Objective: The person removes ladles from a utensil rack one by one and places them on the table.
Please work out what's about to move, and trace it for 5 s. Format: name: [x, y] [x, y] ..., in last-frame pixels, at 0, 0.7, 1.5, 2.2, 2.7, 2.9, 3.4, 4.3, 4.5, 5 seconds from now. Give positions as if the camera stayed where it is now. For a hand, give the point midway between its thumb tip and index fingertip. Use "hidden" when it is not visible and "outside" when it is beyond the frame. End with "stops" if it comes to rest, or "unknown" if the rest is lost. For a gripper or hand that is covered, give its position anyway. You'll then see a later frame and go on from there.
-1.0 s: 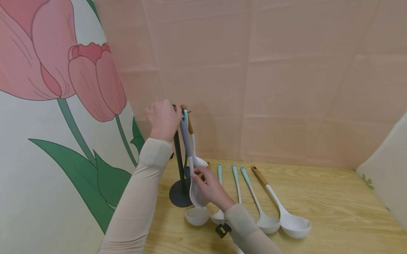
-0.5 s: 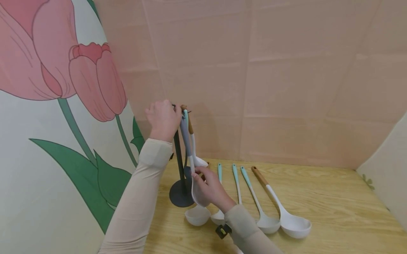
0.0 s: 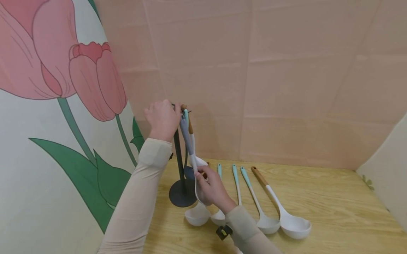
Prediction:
white ladle with gray handle: [193, 156] [194, 156] [200, 157] [210, 159] [222, 164] [228, 166] [241, 174] [279, 176] [285, 175] [293, 182]
right hand: [202, 173] [203, 172] [207, 171] [215, 174] [228, 178] [234, 180] [251, 188] [285, 188] [293, 188] [308, 194]

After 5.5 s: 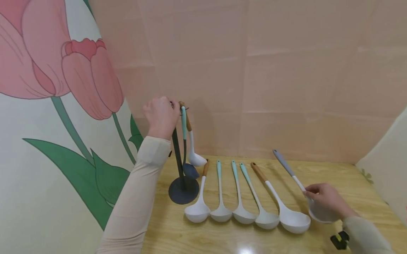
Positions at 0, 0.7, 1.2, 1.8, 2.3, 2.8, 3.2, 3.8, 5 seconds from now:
white ladle with gray handle: [298, 181] [298, 192] [297, 197] stops
black ladle with teal handle: [185, 145] [185, 145] [185, 145] [185, 145] [185, 145] [185, 145] [185, 145] [185, 145] [186, 155]
right hand: [312, 192] [311, 200] [310, 204] [309, 198] [295, 187] [257, 177] [229, 172] [198, 168] [193, 169]

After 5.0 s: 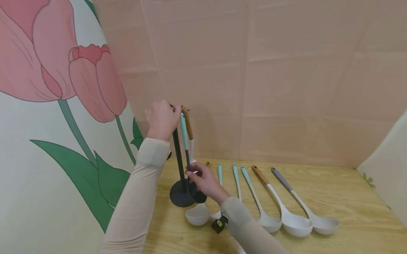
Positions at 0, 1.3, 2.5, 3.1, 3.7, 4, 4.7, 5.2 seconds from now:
black ladle with teal handle: [188, 157] [190, 159] [193, 158] [195, 158] [197, 158] [197, 158] [207, 159] [206, 160]
right hand: [194, 171] [195, 173] [199, 173] [202, 173] [204, 173] [204, 173] [210, 173] [211, 173]

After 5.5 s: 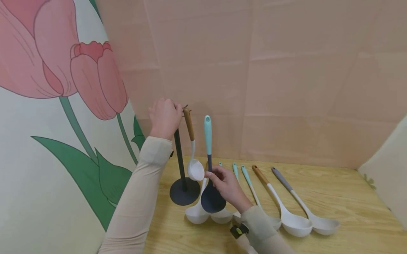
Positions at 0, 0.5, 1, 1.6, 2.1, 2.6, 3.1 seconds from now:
black ladle with teal handle: [210, 161] [213, 163] [221, 163] [230, 165] [246, 163] [260, 165] [283, 165]
right hand: [214, 174] [219, 174] [226, 174] [239, 179] [254, 178] [271, 178] [295, 177]

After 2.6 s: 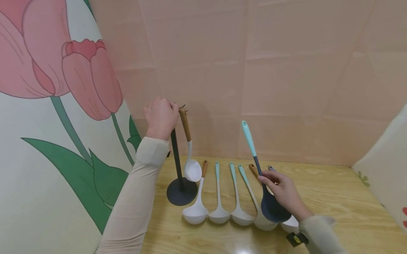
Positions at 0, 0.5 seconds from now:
black ladle with teal handle: [258, 164] [280, 163]
right hand: [268, 176] [291, 175]

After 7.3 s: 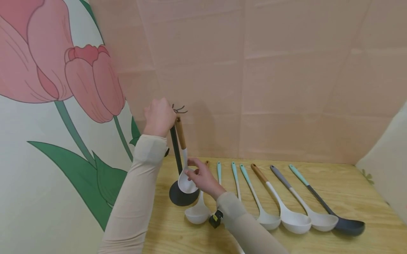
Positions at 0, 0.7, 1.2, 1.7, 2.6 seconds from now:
white ladle with wooden handle: [185, 152] [186, 155] [186, 156] [187, 156] [193, 156]
right hand: [192, 165] [193, 168] [193, 170] [194, 170] [200, 168]

